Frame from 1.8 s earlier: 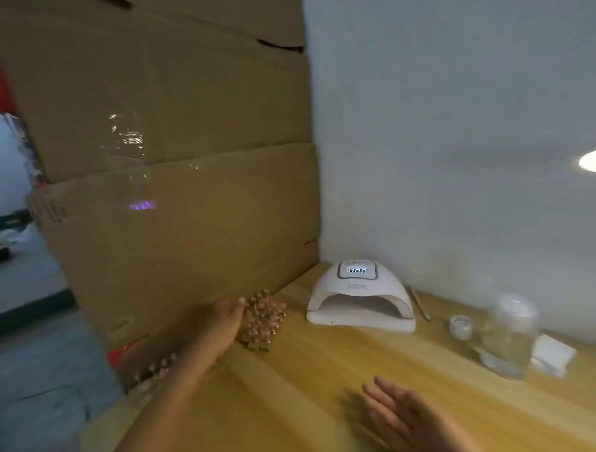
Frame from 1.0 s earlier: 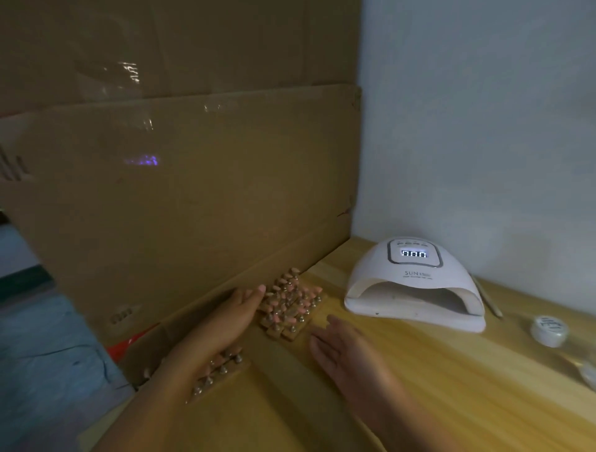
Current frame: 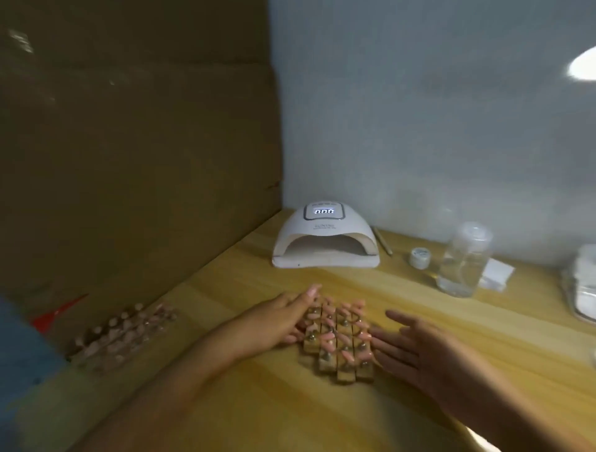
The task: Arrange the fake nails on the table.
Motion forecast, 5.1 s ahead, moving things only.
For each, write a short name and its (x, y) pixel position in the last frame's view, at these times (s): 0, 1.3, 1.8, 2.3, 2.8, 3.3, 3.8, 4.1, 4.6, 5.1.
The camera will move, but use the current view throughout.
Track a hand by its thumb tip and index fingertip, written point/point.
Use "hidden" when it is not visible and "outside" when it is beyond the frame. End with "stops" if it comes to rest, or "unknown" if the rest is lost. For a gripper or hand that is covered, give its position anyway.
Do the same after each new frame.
wooden strip of pink fake nails: (313, 328) (443, 342) (436, 334) (434, 339) stops
wooden strip of pink fake nails: (328, 337) (474, 357) (459, 352) (474, 363) stops
wooden strip of pink fake nails: (346, 344) (516, 382) (502, 385) stops
wooden strip of pink fake nails: (362, 343) (534, 399) stops
pink fake nail on metal stand: hidden hidden hidden (486, 350) (465, 337) (474, 338) (502, 344) (494, 353) (490, 356) (488, 355)
left hand: (317, 287)/(318, 301) (471, 398)/(440, 300) (473, 391)/(436, 299) (467, 347)/(453, 300) (468, 338)/(474, 324) (474, 348)/(485, 332) (401, 305)/(411, 295) (406, 310)/(415, 297) stops
right hand: (395, 330)/(377, 313) (487, 417)/(505, 315) (445, 343)/(452, 330) (480, 349)/(487, 347) (475, 355)/(470, 341) (488, 347)/(480, 334) (498, 350)/(503, 341) (488, 351)/(494, 347) (484, 353)/(489, 349) (481, 350)/(492, 350)

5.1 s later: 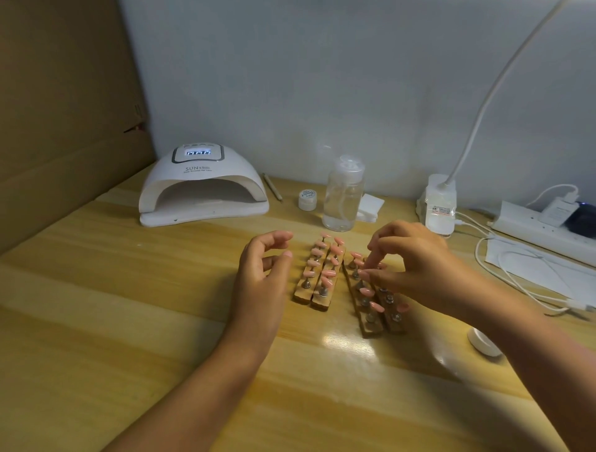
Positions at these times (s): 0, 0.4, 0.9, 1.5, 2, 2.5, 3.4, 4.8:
wooden strip of pink fake nails: (312, 271) (315, 265) (316, 262) (338, 283) (345, 271) (385, 271) stops
wooden strip of pink fake nails: (329, 276) (329, 276) (333, 274) (360, 287) (369, 275) (382, 273) stops
wooden strip of pink fake nails: (363, 296) (363, 296) (363, 296) (375, 292) (385, 280) (393, 280) stops
wooden strip of pink fake nails: (389, 303) (389, 303) (389, 295) (393, 293) (403, 286) (410, 284) stops
pink fake nail on metal stand: (361, 276) (365, 277) (365, 278) (373, 277) (383, 268) hidden hidden hidden
left hand: (289, 250)/(293, 231) (306, 272)/(306, 240) (338, 291)/(311, 232) (373, 333)/(339, 242) (376, 317)/(344, 233) (398, 257)/(373, 209) (546, 287)/(544, 283) (590, 291)/(574, 288)
right hand: (354, 272)/(362, 270) (356, 274)/(364, 271) (394, 316)/(385, 278) (374, 330)/(403, 306) (374, 311)/(409, 301) outside outside outside

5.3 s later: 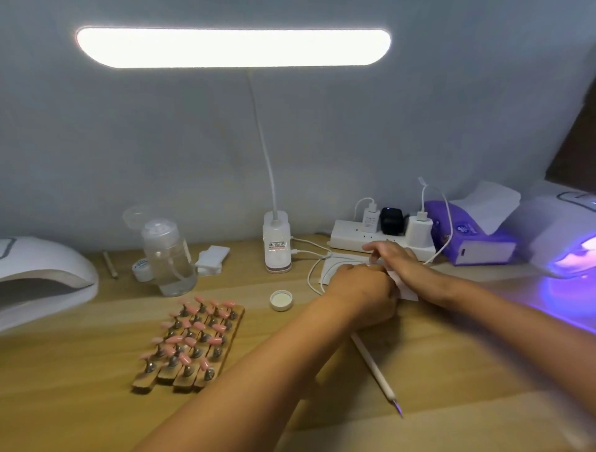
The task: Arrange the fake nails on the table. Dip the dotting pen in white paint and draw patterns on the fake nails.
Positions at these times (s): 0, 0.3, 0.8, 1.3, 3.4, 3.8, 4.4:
wooden strip of pink fake nails: (161, 349) (161, 349) (161, 349) (161, 349) (148, 348) (149, 334) outside
cream dotting pen: (373, 367) (373, 367) (370, 365) (375, 330) (371, 318) (380, 325) (385, 301)
left hand: (391, 287)/(392, 282) (382, 263)/(391, 260) (206, 368)/(218, 343) (187, 405)/(194, 388) (155, 381)/(133, 332) (136, 352)/(137, 319) outside
right hand: (364, 240)/(357, 252) (483, 220)/(441, 206) (354, 344)/(357, 326) (364, 310)/(343, 308) (364, 315)/(360, 310) (353, 327)/(345, 316) (375, 301)/(356, 299)

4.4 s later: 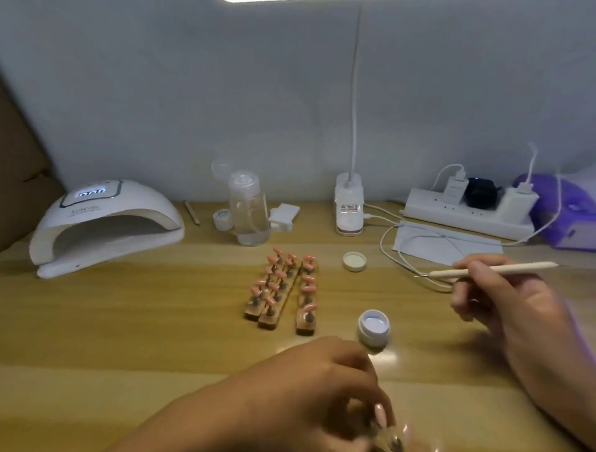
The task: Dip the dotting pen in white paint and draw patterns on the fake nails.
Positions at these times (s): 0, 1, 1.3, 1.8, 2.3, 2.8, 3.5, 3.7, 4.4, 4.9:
wooden strip of pink fake nails: (389, 438) outside (425, 450) (424, 443) stops
cream dotting pen: (492, 270) (469, 261) (414, 244) (441, 267) (413, 281) (420, 276) (482, 318) (479, 320) (474, 327) (472, 329)
pink fake nail on metal stand: (379, 417) (409, 398) (407, 390) (393, 348) (425, 396) (420, 390) (393, 354) (392, 347) stops
left hand: (380, 426)/(402, 405) (415, 406)/(424, 387) (409, 400)/(418, 382) (403, 380)/(405, 368) (426, 408)/(430, 399) (424, 404)/(424, 393) (397, 367)/(396, 359) (398, 365)/(400, 353) (392, 360)/(400, 358) (391, 361)/(399, 359)
right hand: (485, 268)/(451, 266) (451, 275)/(446, 270) (420, 231)/(409, 237) (407, 268)/(407, 274) (389, 290)/(382, 293) (388, 285)/(385, 287) (425, 291)/(441, 312) (413, 292)/(443, 320) (407, 309)/(448, 333) (421, 315)/(446, 333)

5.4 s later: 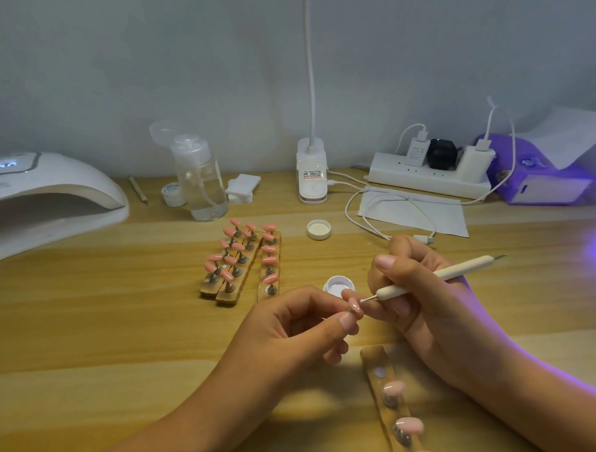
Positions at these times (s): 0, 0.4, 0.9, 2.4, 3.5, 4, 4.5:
cream dotting pen: (435, 278) (437, 274) (434, 278) (432, 280) (410, 225) (420, 224) (416, 223)
pink fake nail on metal stand: (355, 308) (355, 310) (356, 311) (356, 312) (368, 330) (372, 347) hidden
left hand: (355, 324)/(363, 321) (359, 329)/(362, 320) (361, 330)/(364, 323) (359, 333)/(364, 326) (373, 347)/(376, 340) (394, 364)/(380, 348) (360, 264)/(366, 338)
right hand: (371, 264)/(411, 286) (382, 252)/(399, 282) (373, 263)/(404, 291) (368, 272)/(405, 293) (412, 215)/(400, 208) (418, 212)/(408, 199) (430, 218)/(406, 198)

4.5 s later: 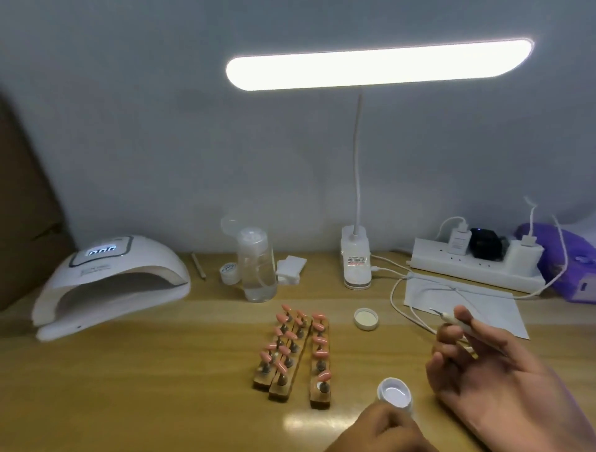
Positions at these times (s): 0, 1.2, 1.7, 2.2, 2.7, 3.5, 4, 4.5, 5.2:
cream dotting pen: (473, 334) (486, 339) (488, 338) (488, 339) (479, 336) (535, 339) (576, 373) (531, 271) (529, 348)
small white wipe: hidden hidden hidden (299, 214) (251, 228) (300, 250) (501, 381) (521, 418) (390, 390)
left hand: (423, 380)/outside (296, 258)/(293, 251) (297, 255)/(294, 249) (297, 223)/(284, 215) (239, 229)/(246, 227) (291, 244)/(293, 247) (504, 446)/(553, 402) (493, 351)/(534, 354) (372, 392)/(371, 383)
right hand: (489, 334)/(459, 304) (454, 318)/(439, 316) (456, 315)/(445, 312) (455, 312)/(443, 308) (452, 310)/(433, 305) (488, 308)/(478, 303) (497, 337)/(502, 315) (545, 255)/(524, 235) (479, 331)/(453, 322)

